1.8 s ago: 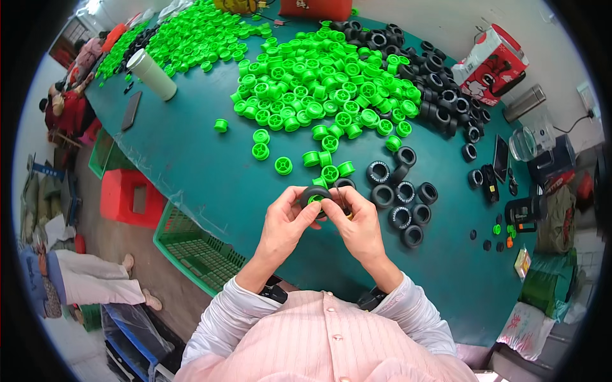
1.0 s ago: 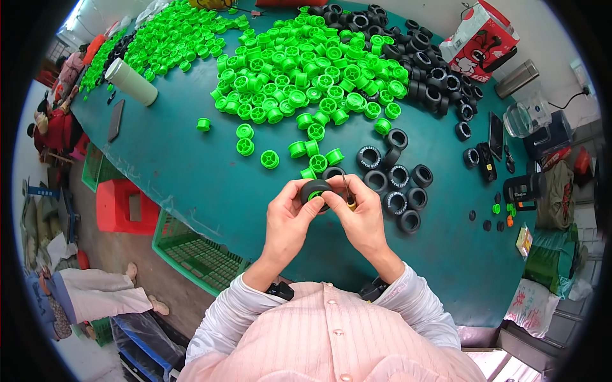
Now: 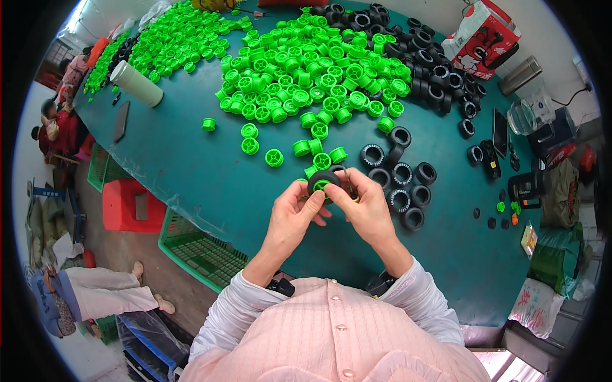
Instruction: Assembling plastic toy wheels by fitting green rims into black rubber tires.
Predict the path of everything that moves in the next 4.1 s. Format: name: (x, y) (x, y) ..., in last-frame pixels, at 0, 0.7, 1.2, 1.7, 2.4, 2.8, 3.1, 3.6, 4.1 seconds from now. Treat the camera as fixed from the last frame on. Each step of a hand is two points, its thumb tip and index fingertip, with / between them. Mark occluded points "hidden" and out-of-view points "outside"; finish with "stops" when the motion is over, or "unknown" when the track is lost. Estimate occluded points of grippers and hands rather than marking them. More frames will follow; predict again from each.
black tire with green rim: (323, 185) (340, 180) (322, 179) (316, 182) (310, 180) (314, 181) (319, 182) (318, 187) (330, 183)
left hand: (320, 190)/(324, 188) (335, 183)/(336, 167) (317, 173)/(323, 173) (314, 183)/(313, 167) (316, 181)/(309, 158) (321, 183)/(313, 159) (325, 187)/(319, 163) (321, 185)/(318, 168) (324, 183)/(321, 177)
right hand: (327, 186)/(331, 184) (340, 174)/(346, 184) (326, 184)/(329, 172) (325, 185)/(330, 174) (325, 190)/(332, 194) (326, 189)/(336, 196) (330, 186)/(336, 191) (330, 188)/(339, 178) (330, 184)/(330, 179)

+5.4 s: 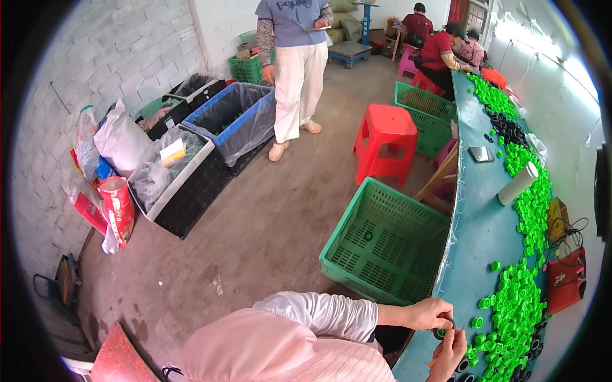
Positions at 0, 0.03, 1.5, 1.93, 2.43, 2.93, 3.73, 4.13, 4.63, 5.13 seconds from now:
black tire with green rim: (443, 329) (443, 330) (452, 328) (451, 335) (448, 336) (453, 360) (457, 363) (458, 366) (460, 362) (455, 362)
yellow-handled pry tool: (433, 361) (434, 361) (441, 358) (434, 362) (436, 365) outside outside outside outside outside
left hand: (450, 326)/(446, 321) (450, 326)/(447, 322) (456, 329)/(454, 325) (451, 338)/(450, 329) (452, 331)/(450, 332) (457, 356)/(459, 353) (461, 359)/(461, 357) (458, 366)/(462, 361) (449, 372)/(471, 357) (459, 362)/(463, 359)
right hand: (452, 327)/(445, 336) (454, 327)/(446, 336) (467, 329)/(464, 328) (461, 336)/(458, 334) (458, 343)/(447, 340) (453, 367)/(452, 362) (454, 370)/(457, 366) (450, 373)/(461, 370) (459, 373)/(455, 368) (450, 366)/(453, 368)

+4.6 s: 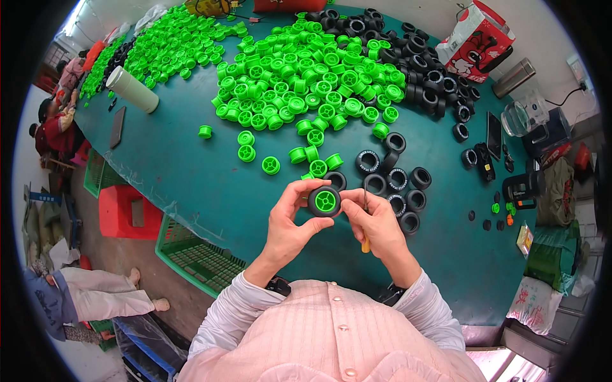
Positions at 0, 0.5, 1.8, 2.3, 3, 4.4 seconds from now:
black tire with green rim: (324, 202) (325, 205) (321, 202) (312, 193) (309, 190) (304, 189)
yellow-handled pry tool: (365, 227) (359, 214) (360, 211) (332, 198) (326, 195) hidden
left hand: (335, 224)/(321, 182) (324, 203)/(325, 188) (319, 199)/(318, 183) (316, 192)/(313, 175) (315, 191)/(305, 168) (309, 189)/(299, 166)
right hand: (344, 202)/(337, 199) (330, 213)/(337, 202) (331, 211)/(339, 193) (334, 203)/(335, 202) (329, 199)/(327, 203) (316, 191)/(324, 192)

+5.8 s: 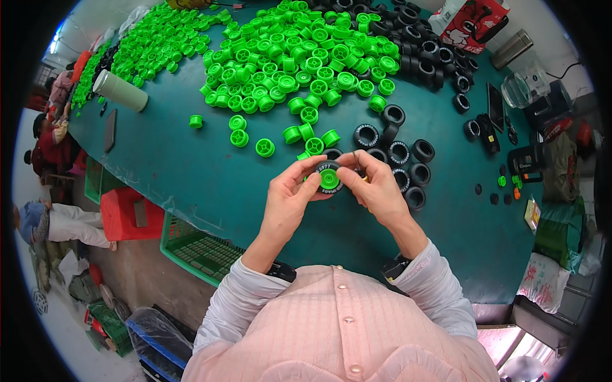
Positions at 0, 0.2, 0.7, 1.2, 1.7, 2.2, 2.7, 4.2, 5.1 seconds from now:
black tire with green rim: (328, 178) (327, 180) (326, 177) (323, 197) (241, 196) stops
yellow-handled pry tool: (360, 170) (360, 182) (368, 201) (355, 200) (370, 201) (384, 202) (397, 203) (386, 196) (378, 195)
green plastic rim: hidden hidden hidden (313, 176) (313, 178) (339, 203) (377, 194) (361, 193) (353, 179)
green plastic rim: hidden (294, 173) (294, 173) (294, 173) (294, 173) (298, 176) (358, 161) stops
black rubber tire: (359, 177) (359, 177) (359, 177) (359, 177) (359, 177) (359, 177) (359, 177) (322, 196) (321, 185)
left hand: (320, 173)/(324, 161) (325, 180)/(328, 173) (333, 198)/(320, 157) (319, 194)/(322, 184) (244, 182)/(228, 166) (301, 188)/(298, 164) (347, 201)/(343, 175) (314, 191)/(315, 177) (313, 176)/(334, 166)
right hand: (337, 172)/(339, 167) (337, 178)/(337, 173) (345, 182)/(339, 170) (329, 205)/(332, 193) (321, 193)/(330, 174) (341, 218)/(349, 197) (369, 205)/(380, 184) (359, 208)/(362, 190) (348, 194)/(354, 170)

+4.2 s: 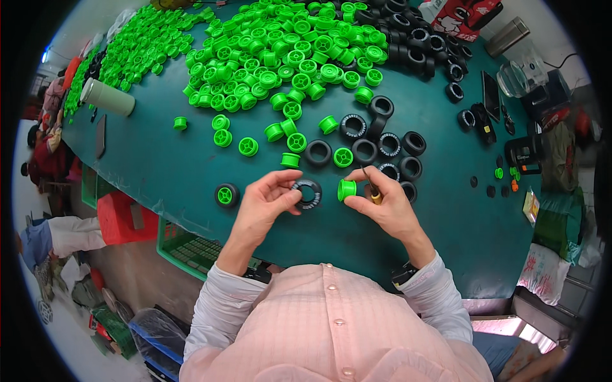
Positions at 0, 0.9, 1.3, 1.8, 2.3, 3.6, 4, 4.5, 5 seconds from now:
yellow-handled pry tool: (374, 192) (364, 192) (361, 190) (357, 187) (353, 185) (355, 164) (352, 165) (348, 167) (343, 179)
green plastic rim: (347, 190) (336, 176) (322, 189) (322, 183) (308, 182) (320, 155) (333, 169) (311, 171) (311, 181)
black rubber tire: (307, 194) (305, 184) (311, 184) (317, 182) (309, 179) (327, 149) (331, 158) (312, 169) (315, 178)
left hand: (299, 189)/(300, 174) (294, 175)/(318, 163) (322, 192)/(322, 166) (326, 184)/(326, 167) (306, 174)/(317, 159) (314, 153)/(320, 134) (315, 154)/(321, 137) (305, 171)/(310, 156) (314, 182)/(311, 168)
right hand: (346, 204)/(350, 186) (333, 191)/(338, 166) (328, 201)/(328, 171) (321, 195)/(332, 168) (324, 194)/(331, 164) (330, 159)/(335, 146) (323, 170)/(324, 153) (320, 170)/(320, 155) (315, 171)/(325, 165)

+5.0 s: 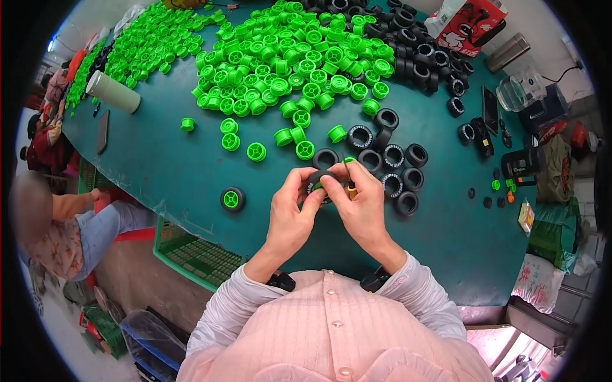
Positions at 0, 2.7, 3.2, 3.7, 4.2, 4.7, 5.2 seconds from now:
yellow-handled pry tool: (351, 187) (354, 196) (357, 189) (362, 184) (362, 197) (359, 193) (360, 193)
green plastic rim: (319, 188) (324, 202) (327, 194) (337, 196) (334, 193) (333, 199) (337, 201)
black rubber tire: (322, 185) (323, 197) (327, 194) (337, 196) (334, 191) (333, 199) (336, 197)
left hand: (322, 189)/(319, 175) (323, 189)/(327, 184) (317, 179)/(327, 182) (323, 185)/(333, 188) (325, 183)/(331, 177) (324, 187)/(333, 195) (335, 198)/(337, 188)
right hand: (324, 179)/(333, 173) (330, 194)/(335, 194) (332, 184)/(335, 188) (342, 183)/(343, 189) (336, 197)/(345, 182) (340, 193)/(338, 186) (336, 193)/(343, 185)

